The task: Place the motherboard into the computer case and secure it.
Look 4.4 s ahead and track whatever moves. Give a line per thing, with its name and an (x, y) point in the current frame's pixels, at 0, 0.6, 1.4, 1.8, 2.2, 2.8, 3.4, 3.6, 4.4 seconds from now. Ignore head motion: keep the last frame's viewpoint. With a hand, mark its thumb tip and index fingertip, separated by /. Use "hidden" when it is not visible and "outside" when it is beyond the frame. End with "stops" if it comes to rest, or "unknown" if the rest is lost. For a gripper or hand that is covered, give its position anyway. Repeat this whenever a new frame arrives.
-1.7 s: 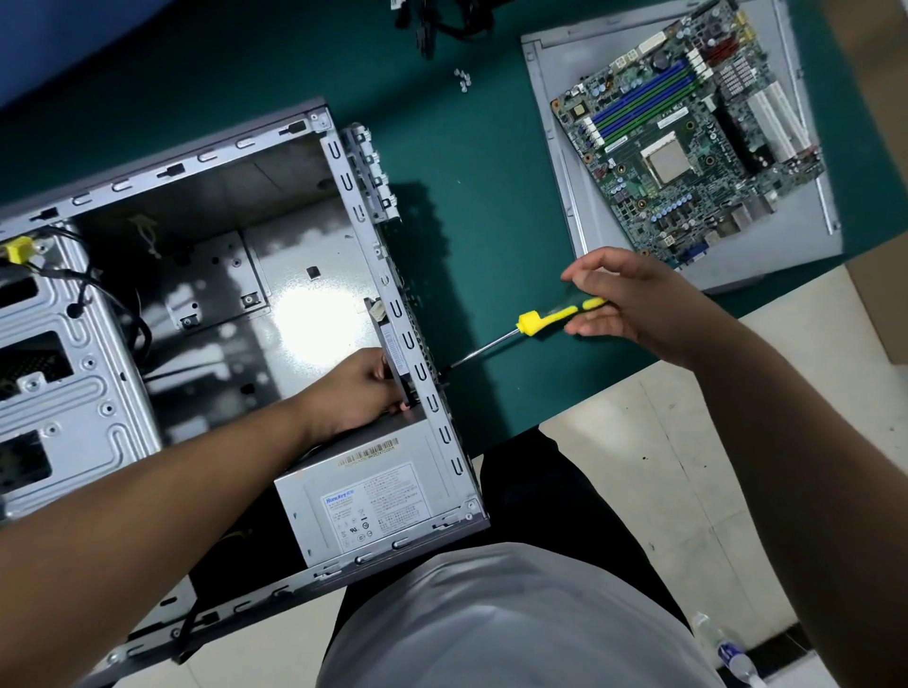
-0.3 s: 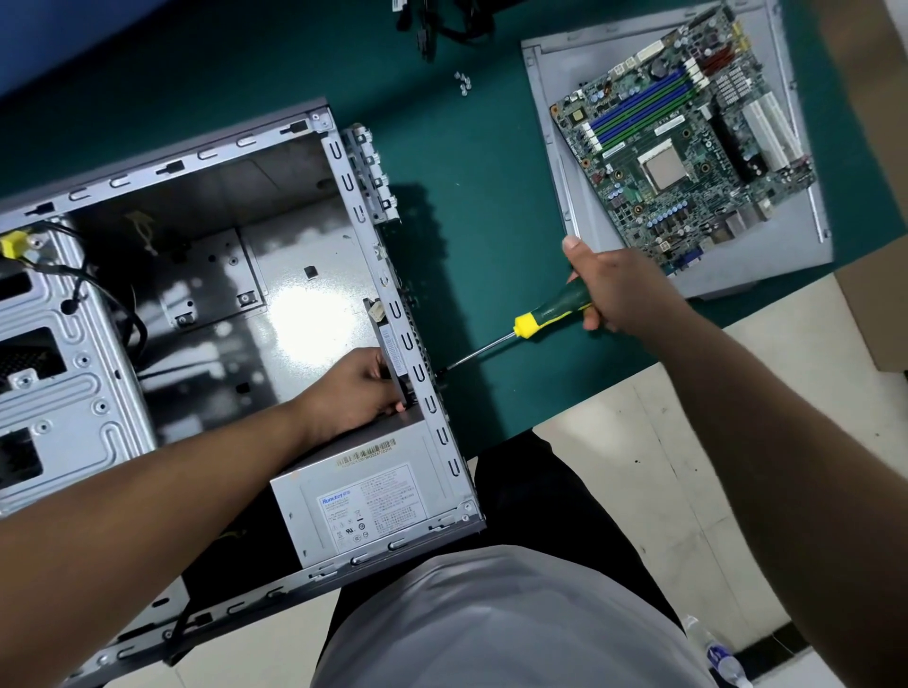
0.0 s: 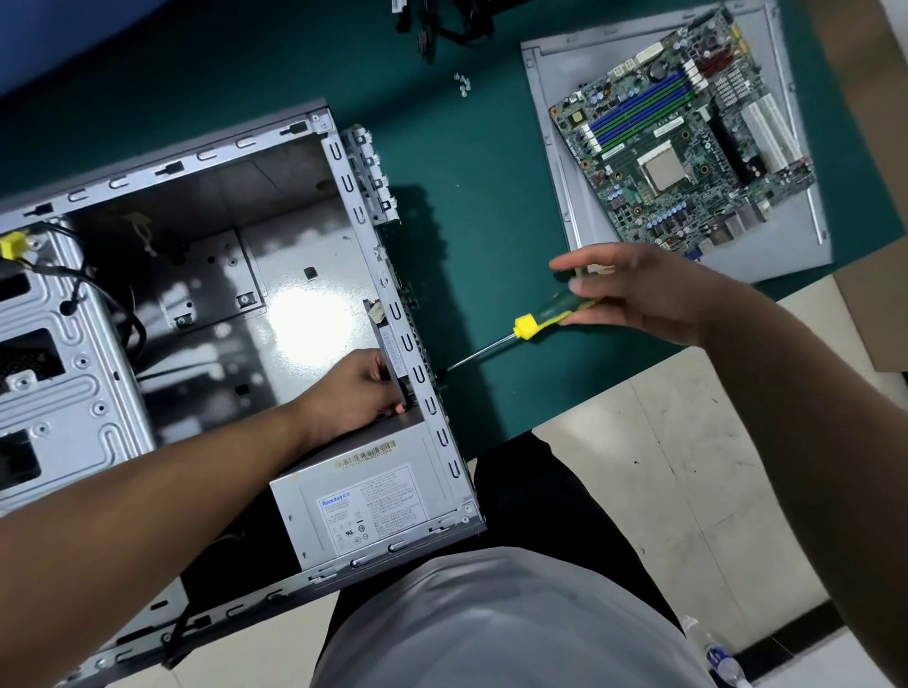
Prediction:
right hand: (570, 280)/(554, 281) (566, 259)/(558, 301) (573, 300)/(555, 296) (570, 253)/(554, 293) (568, 267)/(562, 311) (576, 269)/(551, 272) (560, 259)/(553, 301) (576, 302)/(563, 298) (568, 264)/(581, 329)

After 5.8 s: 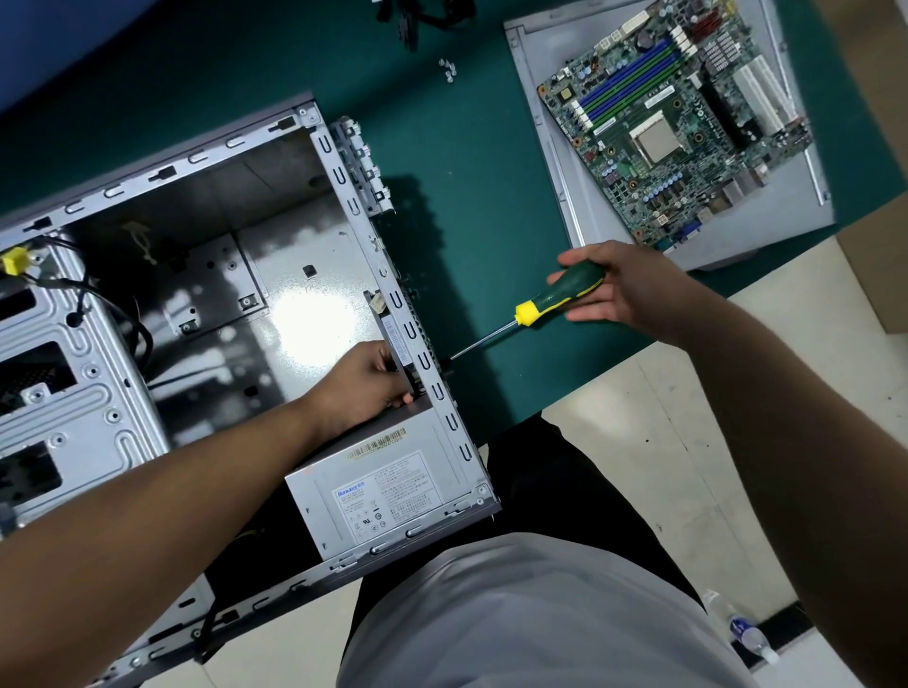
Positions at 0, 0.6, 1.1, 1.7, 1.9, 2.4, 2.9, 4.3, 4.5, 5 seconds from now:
yellow and green screwdriver: (528, 314) (528, 310) (535, 317) (557, 228) (548, 202) (493, 266) stops
open metal computer case: (217, 380) (217, 380) (217, 380) (217, 380) (217, 380) (217, 380) (217, 380) (217, 380) (217, 380) (253, 392)
left hand: (407, 385)/(419, 386) (405, 386)/(418, 389) (401, 386)/(412, 397) (375, 348)/(391, 383) (362, 345)/(385, 387) (377, 412)/(394, 407) (413, 402)/(388, 434) (292, 388)/(296, 379) (192, 403)/(125, 349) (192, 410)/(82, 322)
right hand: (587, 253)/(558, 272) (583, 264)/(559, 259) (570, 262)/(578, 283) (564, 260)/(579, 253) (548, 246)/(572, 236) (411, 381)/(388, 329) (431, 373)/(415, 363) (413, 368)/(380, 315) (356, 278)/(339, 224) (311, 134)/(258, 122)

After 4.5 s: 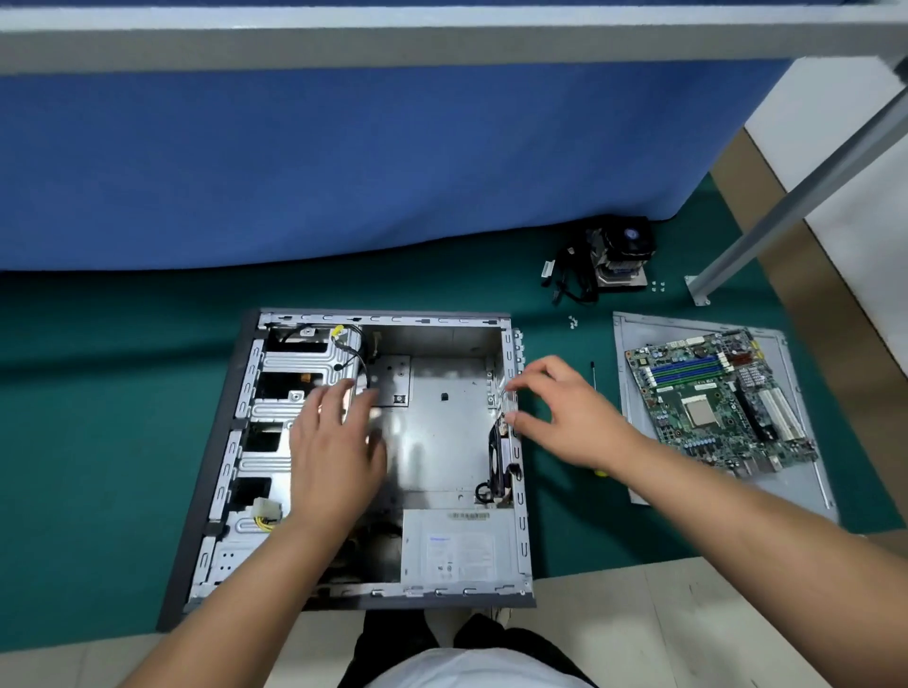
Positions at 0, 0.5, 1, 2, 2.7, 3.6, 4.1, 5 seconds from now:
open metal computer case: (366, 447) (377, 453) (391, 405) (427, 385) (435, 385) (434, 385) (433, 404) (434, 398)
left hand: (375, 436)/(365, 391) (355, 443)/(345, 369) (372, 365)/(424, 309) (306, 393)/(289, 325) (331, 355)/(300, 352) (315, 374)/(315, 305) (310, 392)/(311, 333) (474, 336)/(472, 296)
right hand: (505, 407)/(503, 377) (500, 330)/(474, 315) (564, 385)/(552, 366) (549, 378)/(545, 354) (548, 399)/(569, 333) (551, 393)/(566, 335) (555, 416)/(568, 353) (596, 425)/(611, 417)

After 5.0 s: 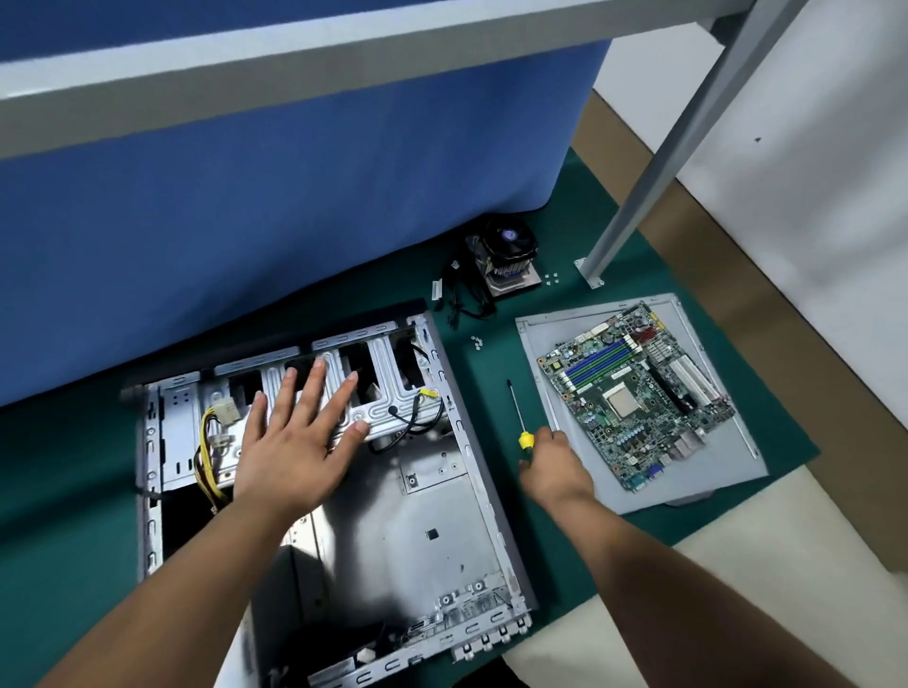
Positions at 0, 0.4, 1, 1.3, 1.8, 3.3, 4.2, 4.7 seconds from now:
yellow and green screwdriver: (526, 440) (541, 420) stops
open metal computer case: (333, 511) (333, 511) (329, 512) (331, 493) (341, 486) (335, 494) stops
green motherboard: (636, 392) (636, 392) (636, 392) (636, 392) (636, 392) (637, 372) (389, 407) (384, 380)
left hand: (360, 423)/(347, 371) (366, 443)/(348, 376) (296, 445)/(355, 377) (310, 437)/(363, 367) (446, 382)/(453, 352) (607, 372)/(587, 382) (357, 460)/(363, 453) (385, 350)/(409, 345)
right hand: (529, 454)/(541, 438) (532, 435)/(555, 418) (496, 486)/(488, 435) (498, 466)/(493, 419) (490, 438)/(498, 415) (701, 380)/(716, 385) (436, 448)/(434, 431) (394, 454)/(383, 474)

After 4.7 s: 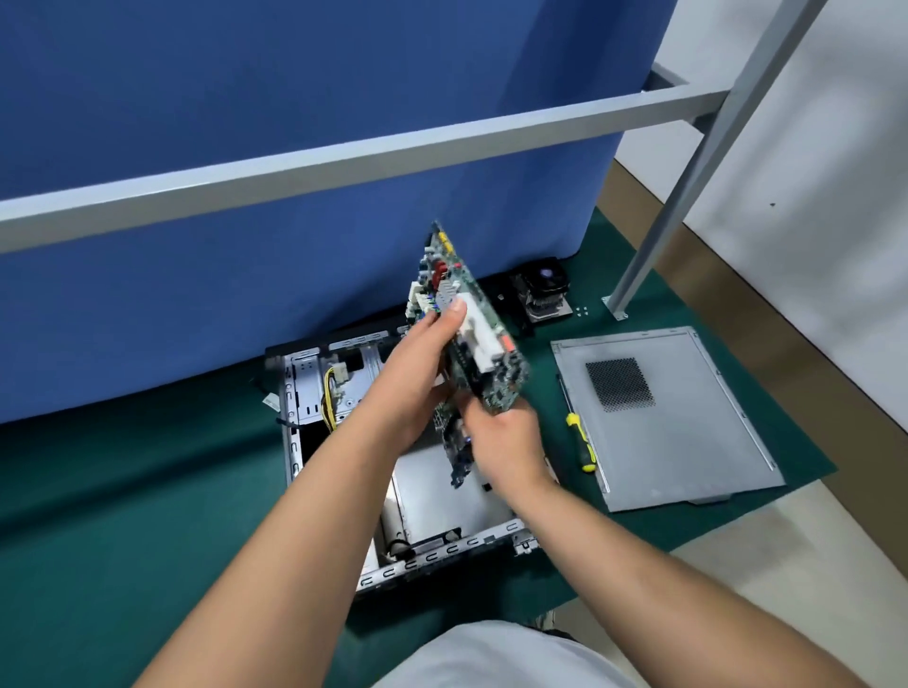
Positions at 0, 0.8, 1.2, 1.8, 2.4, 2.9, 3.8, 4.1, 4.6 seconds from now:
green motherboard: (461, 340) (410, 355) (411, 356) (411, 355) (404, 358) (408, 357) (424, 354) (431, 350) (437, 343)
left hand: (471, 306)/(480, 316) (423, 334)/(434, 353) (421, 348)/(427, 361) (417, 339)/(422, 349) (401, 345)/(421, 357) (412, 331)/(427, 349) (427, 292)/(438, 330) (444, 293)/(448, 341) (446, 270)/(458, 322)
right hand: (464, 396)/(458, 404) (425, 356)/(426, 358) (427, 358)/(422, 365) (428, 363)/(425, 375) (417, 364)/(414, 354) (427, 359)/(417, 348) (448, 369)/(446, 371) (472, 372)/(459, 370) (414, 405)/(424, 372)

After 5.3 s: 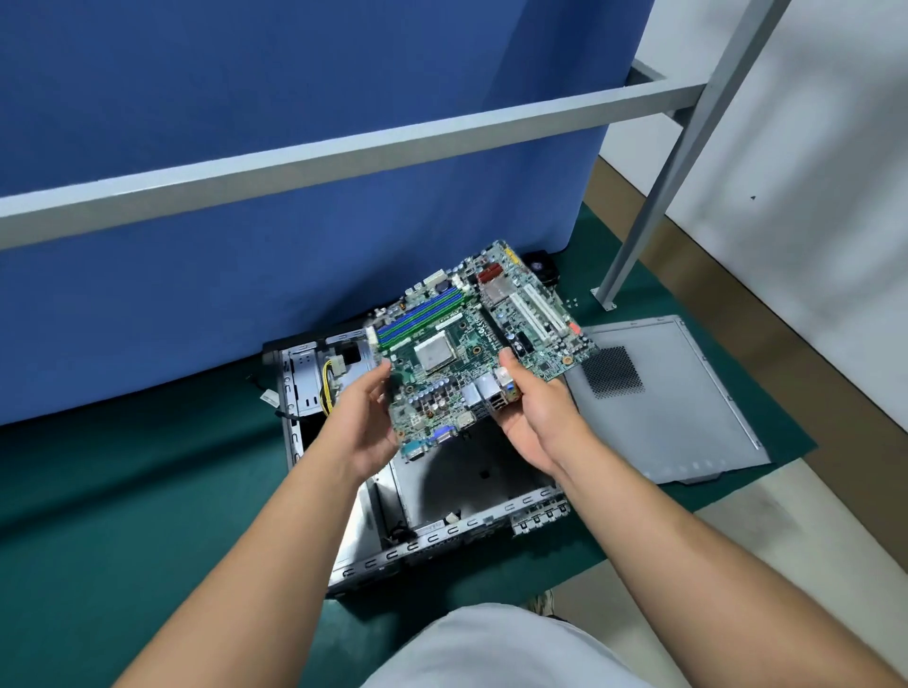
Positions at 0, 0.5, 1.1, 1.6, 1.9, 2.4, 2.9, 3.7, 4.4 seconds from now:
green motherboard: (468, 345) (410, 377) (423, 430) (445, 474) (437, 466) (432, 450) (435, 455) (443, 467) (444, 471)
left hand: (400, 369)/(409, 379) (365, 386)/(373, 388) (369, 407)/(379, 417) (392, 446)/(396, 458) (354, 453)/(359, 457) (342, 433)/(340, 397) (341, 433)/(340, 400) (339, 438)/(341, 401) (339, 441)/(341, 400)
right hand: (491, 357)/(486, 373) (488, 383)/(531, 342) (463, 458)/(443, 418) (479, 495)/(460, 466) (469, 493)/(460, 463) (458, 478)/(447, 456) (460, 490)/(453, 472) (474, 509)/(460, 515) (472, 455)/(474, 458)

